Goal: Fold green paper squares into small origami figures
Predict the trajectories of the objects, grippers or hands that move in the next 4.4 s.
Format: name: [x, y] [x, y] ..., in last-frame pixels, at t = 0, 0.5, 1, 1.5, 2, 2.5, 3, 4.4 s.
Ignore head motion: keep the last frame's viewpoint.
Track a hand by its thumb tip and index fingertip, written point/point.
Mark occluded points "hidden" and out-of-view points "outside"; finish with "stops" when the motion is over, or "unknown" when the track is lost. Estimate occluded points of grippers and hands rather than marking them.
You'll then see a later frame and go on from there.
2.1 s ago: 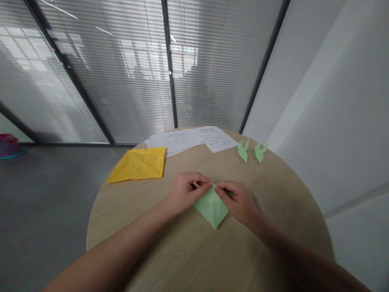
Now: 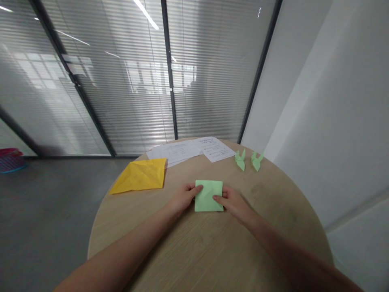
green origami paper, partly folded: [209, 195] [201, 184] [209, 194] [210, 202] [208, 202] [207, 203] [211, 203] [208, 197]
left hand: [205, 187]/[206, 192] [195, 177]/[196, 183] [204, 185]/[204, 194] [206, 192]/[206, 183] [204, 191]/[206, 188] [205, 190]/[206, 188] [209, 194]/[210, 193] [205, 191]/[203, 193]
right hand: [211, 197]/[210, 192] [217, 194]/[217, 184] [223, 182]/[215, 182] [215, 193]/[213, 192] [216, 195]/[214, 186] [217, 193]/[212, 191] [213, 198]/[211, 194] [214, 195]/[216, 200]

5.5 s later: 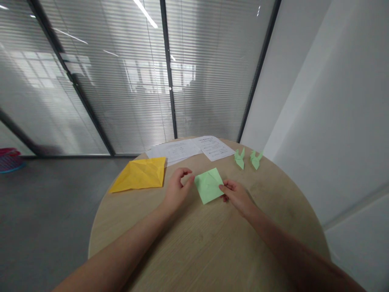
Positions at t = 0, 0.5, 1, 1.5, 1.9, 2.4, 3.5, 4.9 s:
green origami paper, partly folded: [209, 186] [210, 188] [209, 189] [210, 186] [210, 183] [207, 186] [207, 202] [213, 193]
left hand: [192, 177]/[193, 174] [203, 187]/[205, 184] [200, 193]/[206, 182] [205, 199]/[209, 187] [204, 189]/[204, 185] [203, 186]/[195, 167] [205, 191]/[207, 180] [210, 194]/[208, 199]
right hand: [219, 186]/[220, 189] [218, 188]/[217, 186] [219, 188]/[216, 181] [219, 187]/[217, 183] [216, 190]/[215, 186] [211, 197]/[210, 189] [211, 195]/[211, 198] [216, 188]/[212, 188]

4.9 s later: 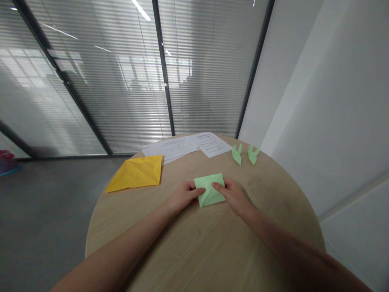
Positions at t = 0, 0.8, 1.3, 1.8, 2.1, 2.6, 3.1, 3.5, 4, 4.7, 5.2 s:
green origami paper, partly folded: [210, 190] [217, 184] [215, 185] [215, 185] [215, 185] [213, 190] [209, 201] [207, 196] [206, 199] [206, 198] [205, 204]
left hand: [207, 190]/[206, 195] [208, 199]/[202, 205] [208, 196]/[204, 205] [209, 198]/[202, 206] [208, 198]/[199, 206] [209, 196]/[201, 205] [204, 189]/[201, 195] [202, 185]/[202, 187] [201, 187]/[204, 187] [203, 189]/[203, 183] [203, 190]/[202, 194]

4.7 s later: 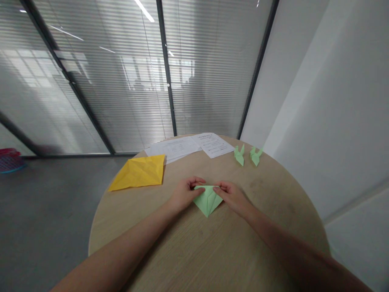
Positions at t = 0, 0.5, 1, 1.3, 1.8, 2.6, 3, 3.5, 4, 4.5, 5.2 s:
green origami paper, partly folded: [208, 199] [207, 204] [209, 205] [209, 203] [209, 203] [210, 206] [206, 203] [207, 196] [206, 196] [206, 194] [208, 192]
left hand: [206, 190]/[206, 184] [205, 191]/[205, 194] [207, 193]/[204, 196] [203, 190]/[200, 194] [202, 191]/[200, 194] [205, 191]/[203, 196] [203, 188]/[200, 193] [202, 185]/[202, 184] [202, 184]/[200, 186] [200, 184]/[196, 184] [204, 186]/[204, 179]
right hand: [213, 188]/[212, 190] [211, 192]/[213, 197] [211, 191]/[214, 195] [213, 189]/[216, 194] [213, 191]/[215, 194] [214, 194]/[216, 195] [216, 193]/[218, 196] [217, 186]/[219, 189] [216, 185]/[218, 188] [216, 185]/[215, 188] [217, 183]/[215, 186]

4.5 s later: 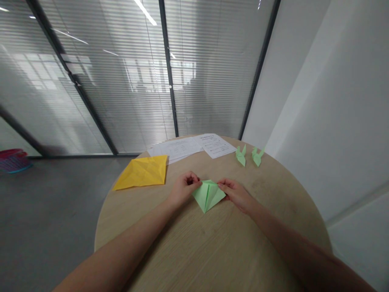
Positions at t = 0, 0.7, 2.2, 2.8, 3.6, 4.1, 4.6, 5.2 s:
left hand: [202, 184]/[198, 184] [206, 186]/[206, 179] [204, 189]/[206, 177] [196, 190]/[204, 177] [196, 186]/[204, 175] [197, 185]/[203, 176] [203, 182]/[210, 180] [205, 182]/[206, 177]
right hand: [217, 185]/[217, 188] [219, 183]/[217, 186] [215, 189]/[215, 183] [218, 190]/[215, 181] [220, 187]/[215, 177] [221, 185]/[216, 179] [219, 182]/[219, 180] [219, 184]/[215, 184]

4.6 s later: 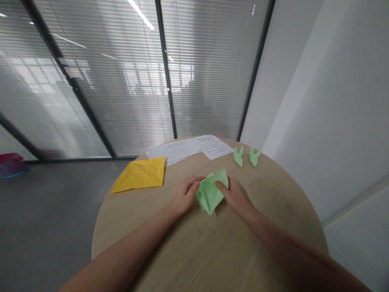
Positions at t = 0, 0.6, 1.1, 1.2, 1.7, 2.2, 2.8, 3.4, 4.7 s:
green origami paper, partly folded: [211, 191] [208, 193] [205, 194] [205, 194] [206, 201] [207, 212] [205, 214] [201, 214] [213, 190]
left hand: [200, 183]/[207, 181] [202, 183]/[204, 178] [199, 183]/[200, 183] [199, 184]/[203, 182] [201, 189]/[203, 172] [205, 188]/[206, 188] [200, 180]/[202, 184] [201, 180]/[198, 190] [209, 191]/[208, 196]
right hand: [217, 182]/[217, 181] [216, 185]/[212, 185] [213, 187]/[209, 179] [212, 188]/[208, 181] [209, 194]/[206, 192] [208, 200]/[209, 204] [206, 204]/[211, 210] [204, 203]/[210, 210] [215, 184]/[214, 186]

